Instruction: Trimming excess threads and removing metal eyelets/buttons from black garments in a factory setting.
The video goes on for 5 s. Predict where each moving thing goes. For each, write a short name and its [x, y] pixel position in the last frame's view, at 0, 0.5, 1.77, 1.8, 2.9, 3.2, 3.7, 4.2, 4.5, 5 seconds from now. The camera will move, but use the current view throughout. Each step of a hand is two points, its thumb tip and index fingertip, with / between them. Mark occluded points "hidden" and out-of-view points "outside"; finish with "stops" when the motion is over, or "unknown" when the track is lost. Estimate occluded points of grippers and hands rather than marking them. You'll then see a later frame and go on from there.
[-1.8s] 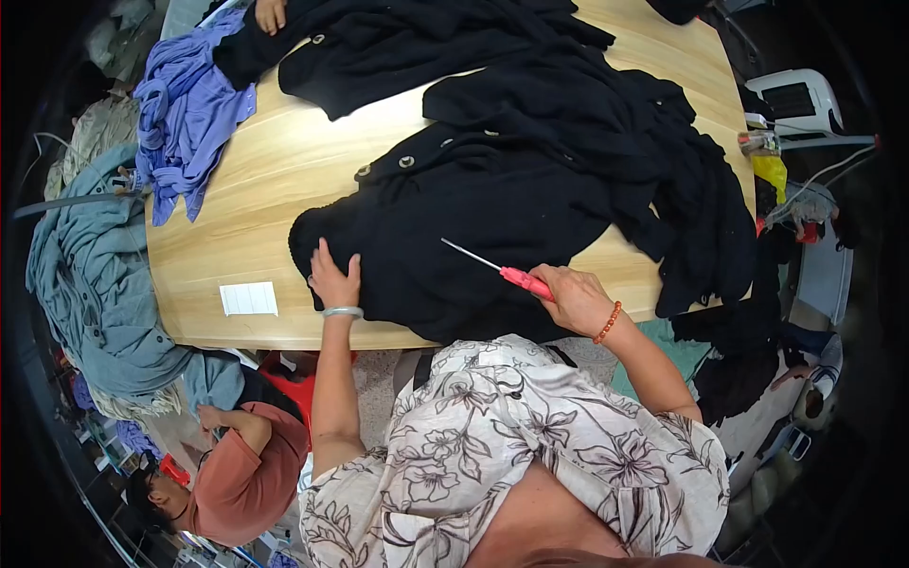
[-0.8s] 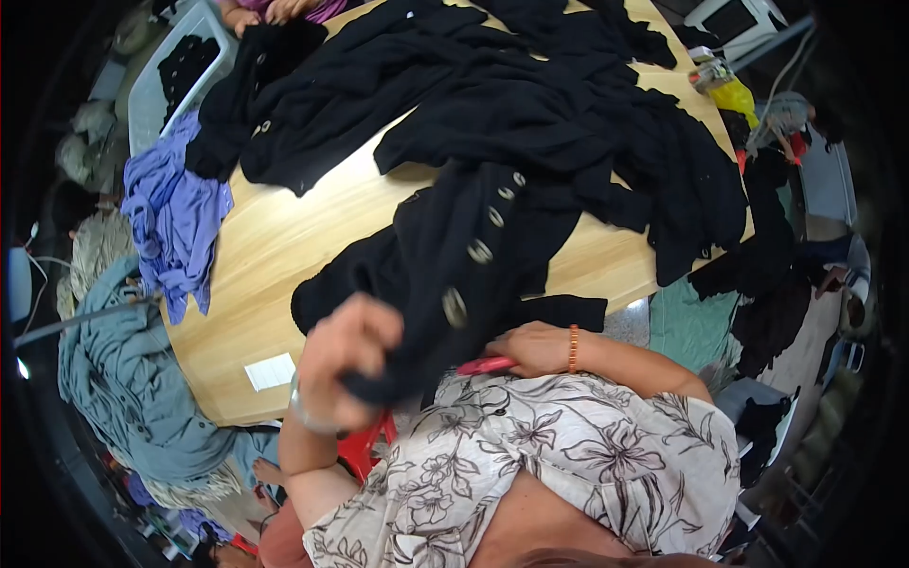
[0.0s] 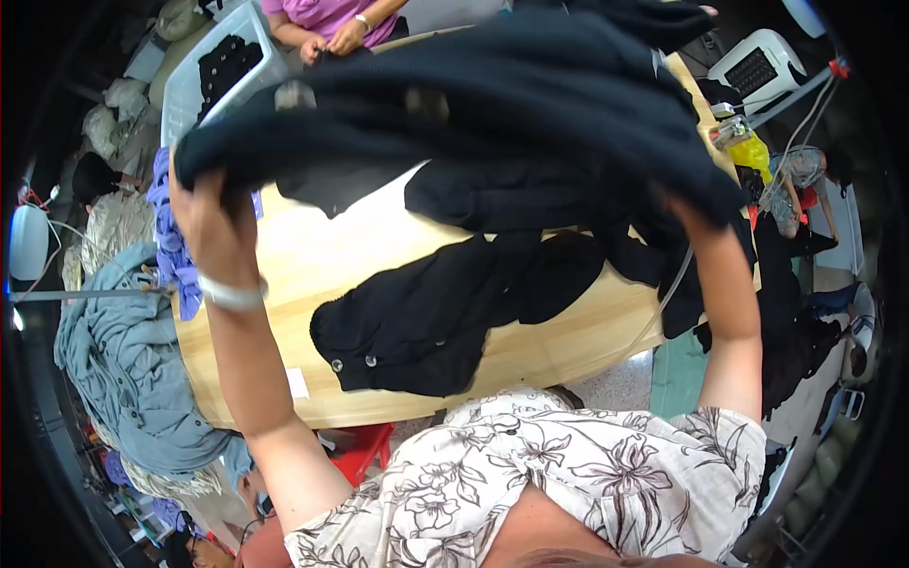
red air blow gun with metal nozzle: [511, 287] [517, 217] [642, 172] [638, 161] [584, 171] [545, 283] [537, 324] [439, 366] [470, 366] [505, 362]
black buttoned cardigan: [433, 312] [433, 312] [479, 308] [479, 306] [452, 295] [443, 287] [442, 286] [447, 285] stops
left hand: [215, 159]/[207, 127] [365, 317]/[347, 291] [344, 342]/[334, 329] [343, 340]/[333, 326] [348, 198]/[339, 187] [380, 351]/[377, 332] [362, 344]/[352, 331] [366, 343]/[359, 331] [403, 344]/[395, 330] [436, 334]/[433, 321]
right hand: [618, 108]/[613, 80] [519, 238]/[539, 235] [624, 195]/[623, 196] [623, 184]/[621, 187] [571, 199]/[586, 190] [551, 306]/[557, 292] [551, 334]/[550, 320] [459, 377]/[463, 366] [487, 377]/[487, 366] [525, 374]/[524, 366]

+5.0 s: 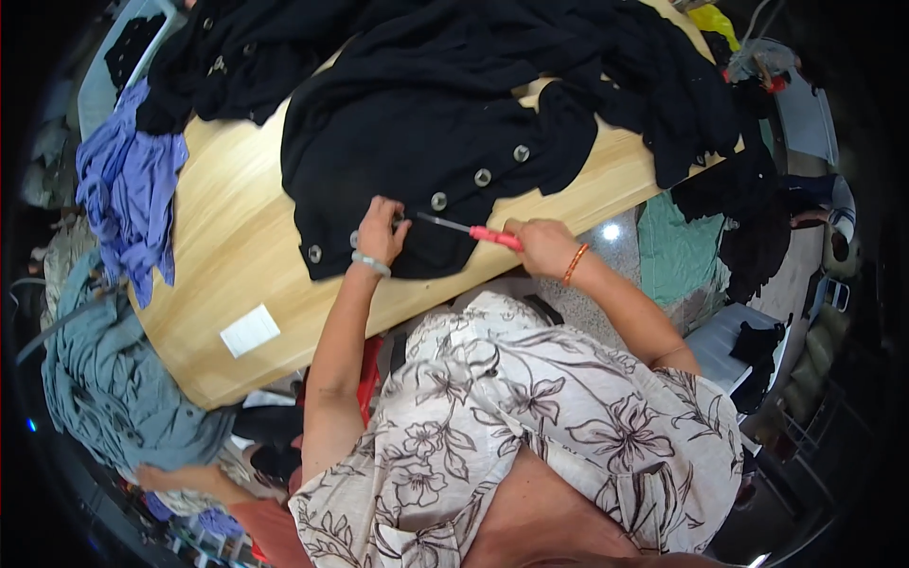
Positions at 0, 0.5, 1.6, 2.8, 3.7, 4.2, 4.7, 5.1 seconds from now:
red air blow gun with metal nozzle: [491, 236] [521, 233] [584, 218] [515, 17] [481, 158] [519, 129] [544, 146] [565, 176]
black buttoned cardigan: [412, 163] [414, 157] [416, 156] [419, 164] [418, 141] [410, 175] stops
left hand: [406, 224]/[399, 209] [440, 208]/[437, 191] [508, 169]/[512, 155] [269, 173]/[245, 158] [436, 176]/[438, 151] [359, 276]/[351, 269] [352, 265]/[340, 246] [516, 190]/[508, 155]
right hand: [517, 244]/[513, 237] [542, 243]/[539, 234] [599, 234]/[602, 228] [510, 30]/[512, 17] [482, 195]/[490, 164] [517, 156]/[528, 148] [568, 163]/[572, 153] [578, 190]/[577, 173]

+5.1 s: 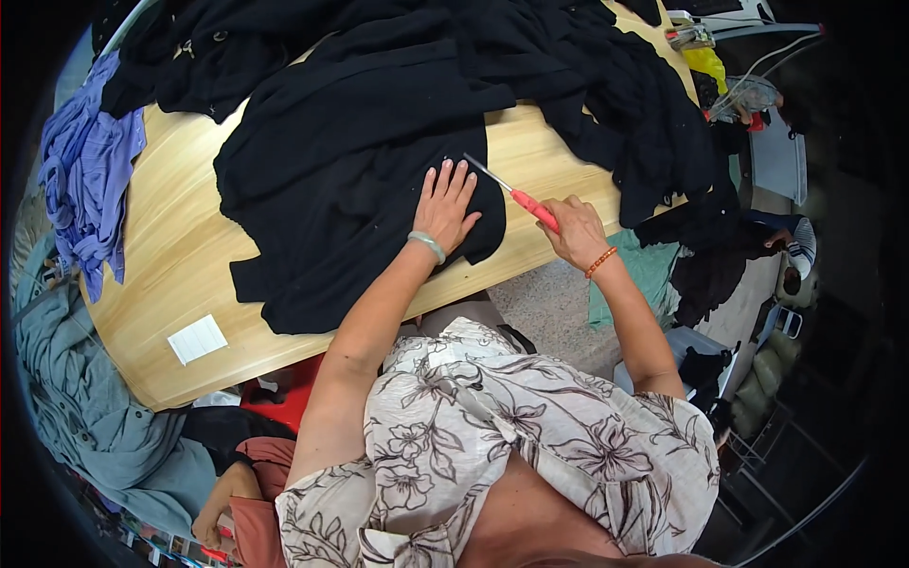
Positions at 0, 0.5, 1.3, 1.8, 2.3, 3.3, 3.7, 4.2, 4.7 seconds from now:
red air blow gun with metal nozzle: [530, 206] [450, 246] [480, 243] [364, 290] [367, 284] [487, 227] [490, 254] [492, 103] outside
black buttoned cardigan: [362, 192] [362, 192] [362, 192] [362, 192] [362, 192] [359, 175] [360, 166] [373, 288] outside
left hand: [477, 213]/[473, 176] [479, 218]/[478, 179] [408, 247]/[395, 219] [282, 287]/[273, 265] [320, 287]/[311, 259] [256, 254]/[251, 248] [243, 189]/[230, 180] outside/[205, 567] unknown
right hand: [541, 222]/[543, 205] [477, 254]/[476, 238] [509, 254]/[498, 239] [396, 291]/[397, 277] [405, 283]/[403, 276] [510, 242]/[504, 228] [513, 268]/[502, 250] [389, 282]/[364, 257] outside

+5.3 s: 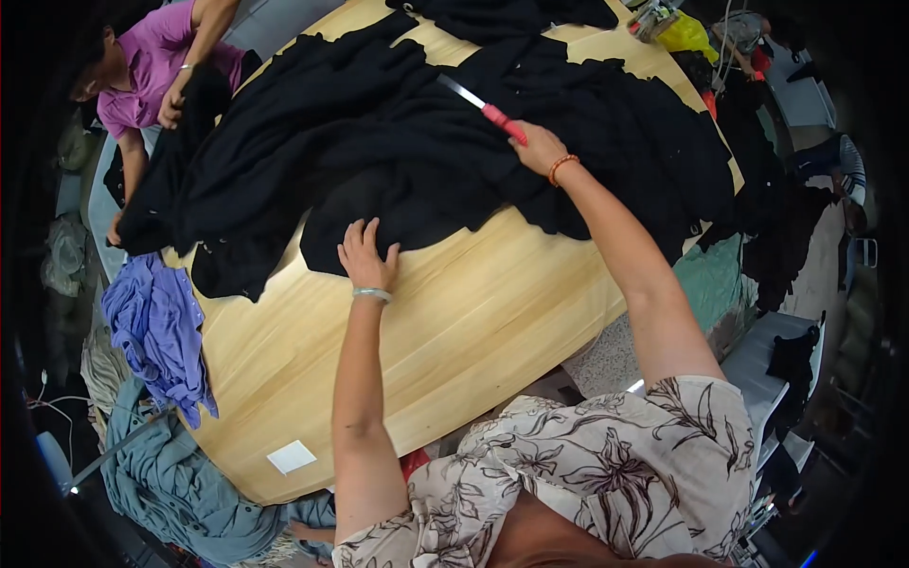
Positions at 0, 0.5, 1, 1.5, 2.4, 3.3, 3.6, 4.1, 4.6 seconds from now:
red air blow gun with metal nozzle: [500, 119] [535, 273] [378, 331] [534, 261] [490, 348] [544, 238] [545, 223] [516, 321] [447, 375]
black buttoned cardigan: [433, 177] [443, 296] [425, 312] [420, 363] [453, 346] [406, 372] [415, 342] [394, 351] [392, 352]
left hand: [399, 252]/[380, 220] [404, 403]/[400, 383] [400, 413]/[397, 399] [400, 430]/[387, 416] [386, 423]/[375, 400] [345, 406]/[340, 394] [348, 380]/[350, 376] [369, 363]/[356, 348] [372, 360]/[364, 353]
right hand: [515, 141]/[512, 127] [551, 284]/[537, 262] [414, 342]/[392, 326] [534, 284]/[558, 270] [511, 359]/[505, 342] [564, 286]/[562, 261] [568, 257]/[567, 229] [532, 341]/[528, 319] [469, 381]/[467, 368]

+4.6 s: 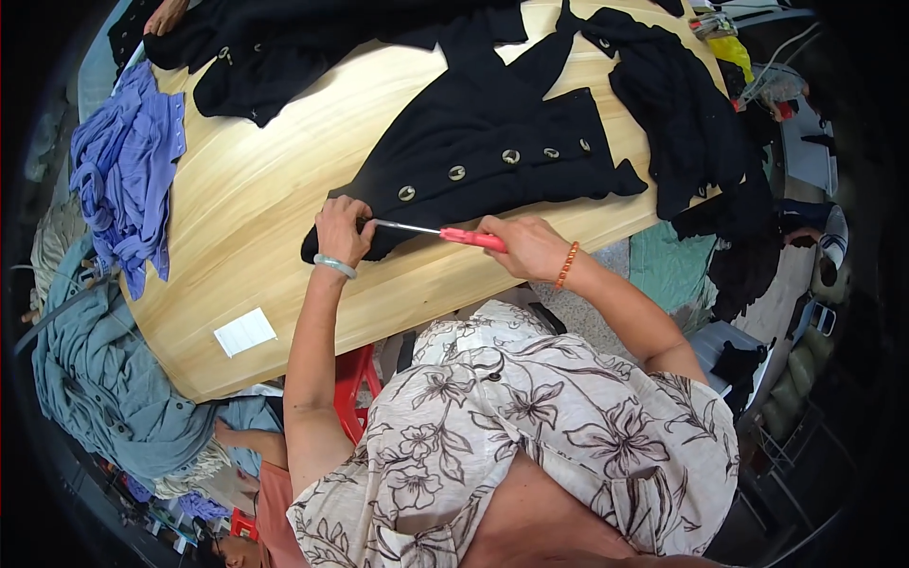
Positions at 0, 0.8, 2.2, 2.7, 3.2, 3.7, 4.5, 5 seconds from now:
red air blow gun with metal nozzle: [467, 237] [524, 247] [625, 217] [638, 204] [558, 187] [473, 168] hidden [527, 151]
black buttoned cardigan: [462, 156] [471, 156] [466, 145] [458, 164] [449, 157] [500, 136] [612, 116] [445, 149]
left hand: [371, 220]/[365, 209] [436, 211]/[436, 184] [538, 162]/[539, 133] [546, 159]/[548, 138] [351, 227]/[317, 218] [473, 243]/[474, 226] [582, 216]/[580, 172] [441, 248]/[420, 233]
right hand: [491, 246]/[490, 233] [548, 259]/[548, 245] [637, 232]/[638, 226] [640, 217]/[643, 214] [557, 216]/[557, 196] [488, 225]/[480, 194] unknown

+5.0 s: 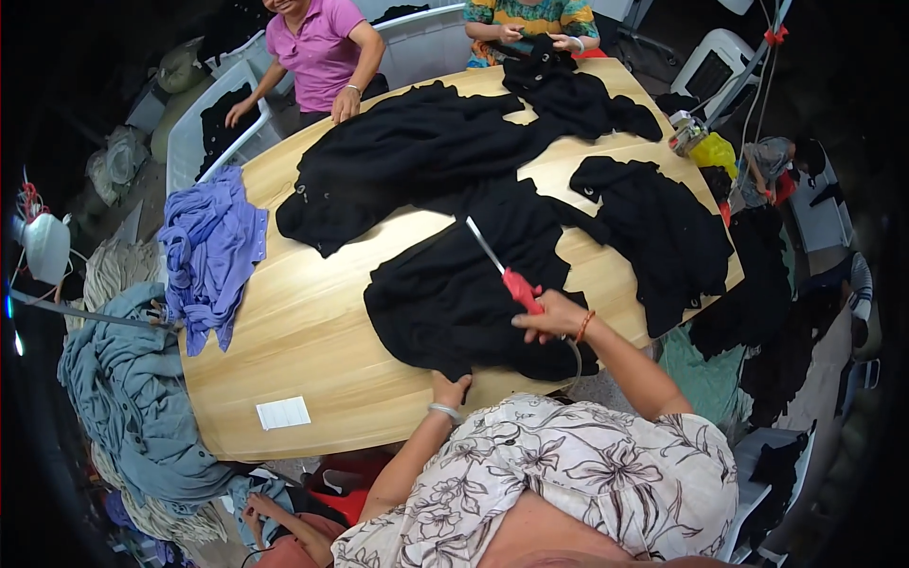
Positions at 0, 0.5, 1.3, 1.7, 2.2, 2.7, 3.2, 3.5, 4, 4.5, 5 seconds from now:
red air blow gun with metal nozzle: [518, 288] [521, 304] [603, 251] [586, 248] [593, 276] [583, 255] [500, 303] [547, 287] [512, 313] [438, 342] [521, 357]
black buttoned cardigan: [469, 291] [488, 273] [493, 290] [475, 288] stops
left hand: [461, 372]/[445, 358] [470, 334]/[428, 301] [387, 371]/[391, 364] [449, 317]/[442, 298] [550, 280]/[544, 248] [550, 281]/[545, 250] [553, 282]/[550, 250] [555, 282]/[551, 250] [446, 333]/[428, 305] unknown
right hand: [513, 323]/[526, 328] [514, 335]/[517, 322] [615, 282]/[613, 267] [603, 261]/[607, 250] [599, 289]/[606, 285] [591, 271]/[599, 270] [524, 309]/[529, 302] [561, 298]/[566, 291] [526, 319]/[533, 313] [458, 349]/[465, 342] [543, 365]/[543, 357]

